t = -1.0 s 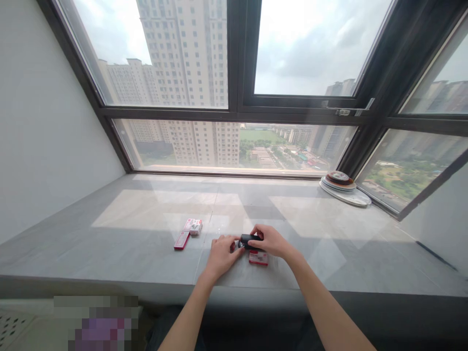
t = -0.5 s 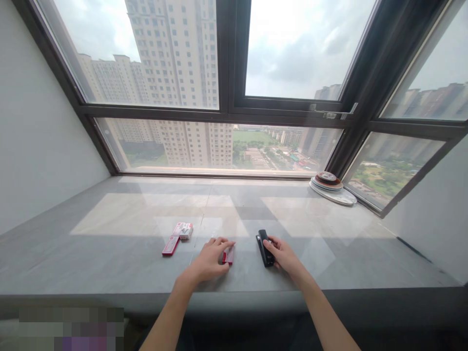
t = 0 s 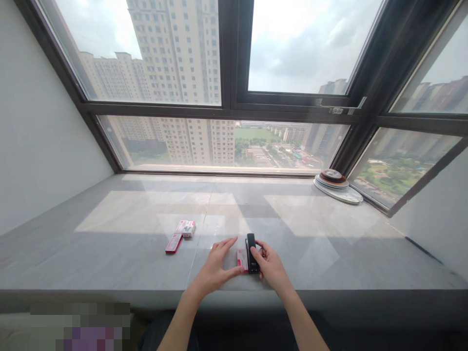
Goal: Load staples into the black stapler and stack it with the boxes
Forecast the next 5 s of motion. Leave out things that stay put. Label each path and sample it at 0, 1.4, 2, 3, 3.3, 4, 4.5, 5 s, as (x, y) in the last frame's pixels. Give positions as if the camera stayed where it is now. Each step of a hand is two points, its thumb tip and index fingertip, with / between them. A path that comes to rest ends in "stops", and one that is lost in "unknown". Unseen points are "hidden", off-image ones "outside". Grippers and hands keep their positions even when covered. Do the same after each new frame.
black stapler: (252, 253) (252, 253) (252, 253) (252, 253) (251, 252) (308, 233) stops
pink staple box: (242, 259) (243, 271) (243, 271) (244, 272) (241, 271) (303, 247) stops
pink staple box: (174, 243) (243, 258) (242, 260) (243, 268) (241, 267) (303, 244) stops
pink staple box: (181, 227) (181, 227) (184, 254) (243, 257) (241, 258) (303, 238) stops
small white box: (189, 229) (189, 229) (189, 229) (193, 228) (242, 241) (296, 225) stops
left hand: (236, 263)/(235, 238) (251, 273)/(246, 242) (187, 260)/(185, 245) (194, 223)/(193, 223) (238, 235)/(238, 238) (298, 220)/(289, 221) (264, 247)/(261, 235) (230, 256)/(228, 238)
right hand: (254, 248)/(253, 243) (254, 249)/(252, 247) (254, 248)/(253, 246) (250, 272)/(260, 249) (245, 273)/(247, 251) (306, 249)/(303, 244) (289, 252)/(288, 237) (248, 255)/(253, 238)

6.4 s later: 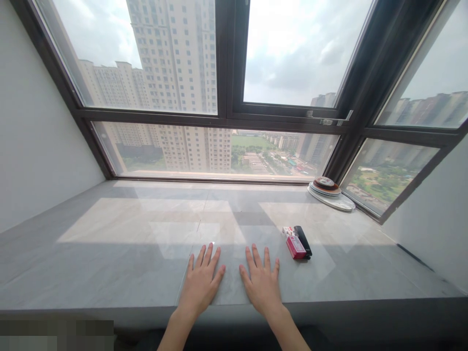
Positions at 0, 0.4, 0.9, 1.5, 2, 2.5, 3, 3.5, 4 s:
black stapler: (303, 242) (303, 242) (303, 242) (301, 240) (268, 244) (242, 249) (247, 252) (246, 253) (251, 249)
pink staple box: (297, 254) (297, 254) (297, 254) (297, 254) (258, 258) (211, 258) (209, 253) (209, 254) (226, 268)
pink staple box: (297, 251) (297, 251) (297, 251) (297, 251) (258, 254) (210, 254) (180, 247) (171, 263) (171, 263)
pink staple box: (297, 245) (297, 245) (297, 245) (297, 245) (259, 248) (210, 247) (183, 240) (184, 245) (184, 245)
small white box: (289, 232) (289, 232) (289, 232) (289, 232) (257, 233) (215, 235) stops
right hand: (242, 266)/(247, 248) (242, 267)/(248, 249) (242, 267)/(247, 249) (298, 232)/(301, 227) (266, 242)/(263, 243) (241, 245)/(239, 250) (247, 249)/(245, 253) (246, 250)/(245, 252) (254, 252)/(248, 243)

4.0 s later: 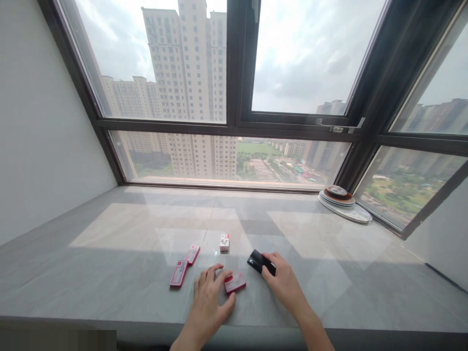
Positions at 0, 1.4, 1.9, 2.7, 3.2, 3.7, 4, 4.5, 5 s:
black stapler: (262, 263) (258, 269) (258, 269) (258, 269) (258, 269) (249, 268) (244, 268) (256, 271) (255, 271)
pink staple box: (235, 283) (252, 286) (243, 289) (245, 287) (253, 290) (255, 288) (255, 290) (205, 280) (197, 276)
left hand: (228, 291)/(232, 273) (234, 298)/(236, 283) (234, 297)/(238, 278) (232, 294)/(232, 282) (245, 286)/(245, 289) (248, 284)/(244, 280) (253, 290)/(248, 284) (209, 279)/(203, 280) (201, 272)/(195, 253)
right hand: (265, 266)/(259, 256) (260, 281)/(264, 290) (241, 268)/(242, 269) (257, 283)/(257, 288) (278, 280)/(281, 278) unknown

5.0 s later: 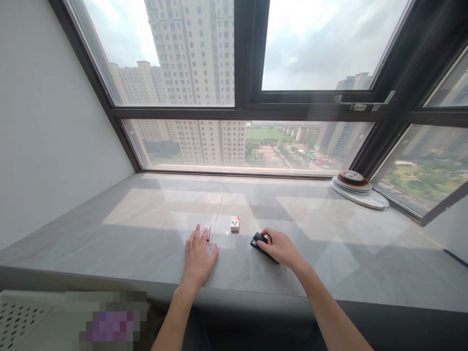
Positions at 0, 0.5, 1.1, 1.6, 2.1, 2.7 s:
black stapler: (264, 247) (268, 251) (205, 240) (205, 235) stops
pink staple box: (211, 250) hidden hidden hidden (192, 247) (192, 247)
pink staple box: (205, 233) (234, 224) (192, 228) stops
small white box: (235, 224) (242, 225) (199, 231) stops
left hand: (215, 247)/(208, 231) (244, 237)/(243, 224) (199, 241)/(202, 232) (213, 243)/(219, 233) (249, 253)/(250, 237) (248, 253)/(251, 238)
right hand: (261, 242)/(263, 240) (266, 241)/(262, 243) (207, 235)/(206, 233) (249, 238)/(249, 227) (271, 255)/(271, 239) unknown

